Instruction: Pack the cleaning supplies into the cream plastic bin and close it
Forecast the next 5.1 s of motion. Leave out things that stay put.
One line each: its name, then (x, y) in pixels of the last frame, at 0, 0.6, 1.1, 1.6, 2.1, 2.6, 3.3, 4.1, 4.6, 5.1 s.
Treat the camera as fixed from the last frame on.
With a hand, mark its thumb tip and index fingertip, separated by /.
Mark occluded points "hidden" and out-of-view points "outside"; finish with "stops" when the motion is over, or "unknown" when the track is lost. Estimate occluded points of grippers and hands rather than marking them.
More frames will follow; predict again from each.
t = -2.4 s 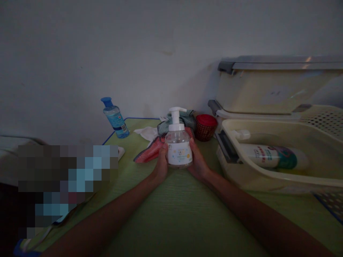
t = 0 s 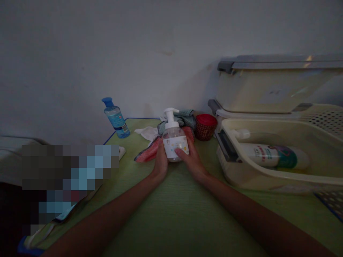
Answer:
clear pump soap bottle: (175, 141) (171, 143) (263, 82) (302, 147) (295, 159) (285, 161) (282, 164) (287, 165) stops
right hand: (174, 147)/(178, 136) (161, 163)/(177, 131) (241, 131)/(260, 68) (315, 172)/(285, 136) (308, 176)/(279, 148) (310, 176)/(280, 156) (301, 173)/(271, 156) (302, 162)/(287, 159) (299, 150)/(289, 150) outside

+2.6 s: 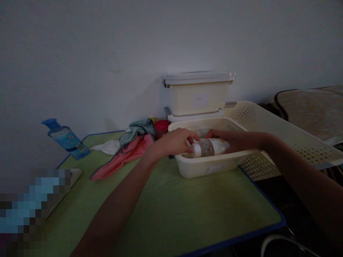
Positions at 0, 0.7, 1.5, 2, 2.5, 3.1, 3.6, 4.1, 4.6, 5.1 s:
white lid with grey handle: (199, 74) (199, 74) (199, 74) (199, 74) (199, 74) (201, 75) (210, 61) (223, 103) (212, 129) (211, 133)
left hand: (191, 150)/(200, 142) (192, 153)/(198, 150) (194, 153)/(196, 151) (194, 151)/(197, 146) (179, 81)/(166, 64) (177, 74)/(173, 75) (182, 69)/(170, 58) (192, 129)/(178, 104) (184, 150)/(175, 132) (183, 155)/(176, 138)
right hand: (219, 155)/(207, 144) (218, 153)/(205, 145) (215, 145)/(212, 146) (212, 138)/(211, 138) (245, 74)/(235, 78) (232, 68)/(232, 67) (263, 58)/(265, 50) (282, 121)/(284, 106) (261, 139)/(261, 127) (258, 144)/(259, 133)

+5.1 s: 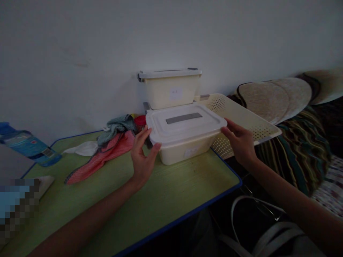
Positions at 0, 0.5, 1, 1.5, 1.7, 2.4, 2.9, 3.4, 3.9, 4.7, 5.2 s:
white lid with grey handle: (184, 121) (185, 124) (185, 124) (185, 124) (183, 125) (154, 133) (156, 131) stops
cream plastic bin: (186, 150) (186, 150) (186, 150) (187, 150) (185, 151) (156, 162) stops
left hand: (160, 142)/(152, 128) (161, 147)/(154, 134) (145, 133)/(152, 125) (148, 131)/(154, 132) (144, 127)/(152, 132) (121, 130)/(115, 137) (124, 132)/(118, 118) unknown
right hand: (220, 127)/(222, 117) (220, 130)/(221, 121) (217, 117)/(211, 112) (214, 120)/(208, 115) (212, 122)/(207, 116) (187, 132)/(183, 129) (185, 114)/(180, 109) (185, 121)/(180, 111) (185, 122)/(182, 110) stops

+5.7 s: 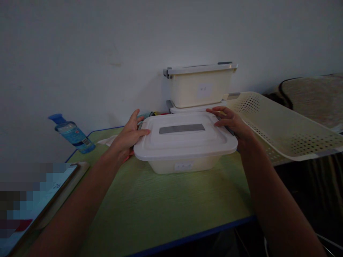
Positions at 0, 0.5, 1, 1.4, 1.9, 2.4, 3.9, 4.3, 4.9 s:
left hand: (152, 132)/(138, 109) (152, 132)/(138, 108) (152, 131)/(139, 106) (152, 131)/(140, 107) (151, 132)/(143, 106) (147, 118)/(148, 114) (145, 130)/(146, 120) (143, 128)/(146, 121) (147, 132)/(147, 123)
right hand: (215, 125)/(214, 111) (215, 124)/(212, 112) (215, 124)/(212, 112) (216, 125)/(214, 112) (216, 124)/(211, 112) (215, 111)/(207, 111) (217, 123)/(213, 114) stops

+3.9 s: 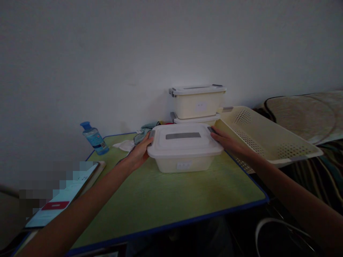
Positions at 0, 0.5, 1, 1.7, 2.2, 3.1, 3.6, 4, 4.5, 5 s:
white lid with grey handle: (183, 138) (184, 139) (185, 140) (190, 139) (200, 144) stops
cream plastic bin: (184, 163) (184, 163) (185, 162) (189, 162) (202, 160) stops
stack of two lidded cream bins: (198, 107) (198, 107) (198, 107) (198, 107) (198, 107) (198, 108) (198, 108) (198, 106) (200, 94) (210, 69)
left hand: (155, 136)/(155, 128) (154, 135)/(155, 129) (157, 138)/(155, 130) (163, 139)/(161, 130) (171, 128)/(166, 121) (183, 121)/(177, 113) (183, 122)/(179, 113) (184, 119)/(180, 111) (185, 104)/(184, 98) (184, 83)/(185, 79)
right hand: (210, 133)/(208, 125) (209, 132)/(207, 126) (209, 134)/(206, 126) (211, 134)/(210, 126) (229, 119)/(223, 120) (212, 118)/(209, 113) (212, 119)/(209, 112) (212, 117)/(210, 111) (216, 104)/(214, 96) (233, 80)/(229, 75)

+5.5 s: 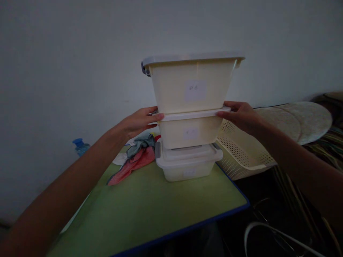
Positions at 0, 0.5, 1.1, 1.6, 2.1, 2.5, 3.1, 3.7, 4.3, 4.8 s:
white lid with grey handle: (189, 154) (189, 154) (189, 154) (189, 159) (190, 155) (191, 147) (189, 139) (187, 135) (186, 132) (185, 131)
cream plastic bin: (189, 171) (189, 171) (189, 171) (188, 171) (189, 165) (190, 157) (188, 147) (186, 142) (185, 140) (185, 139)
stack of two lidded cream bins: (191, 105) (191, 115) (191, 120) (191, 119) (191, 115) (193, 110) (191, 106) (189, 104) stops
left hand: (166, 117)/(169, 111) (163, 128)/(166, 119) (165, 131)/(167, 121) (167, 127)/(165, 117) (170, 122)/(168, 113) (174, 117)/(172, 110) (174, 112)/(172, 106) (174, 109)/(170, 104) stops
right hand: (215, 113)/(212, 109) (219, 124)/(214, 117) (218, 128)/(215, 118) (218, 122)/(221, 118) (217, 118)/(221, 115) (215, 112)/(218, 110) (210, 107)/(212, 106) (206, 105)/(208, 104) (204, 104)/(206, 103) (204, 104)/(205, 102)

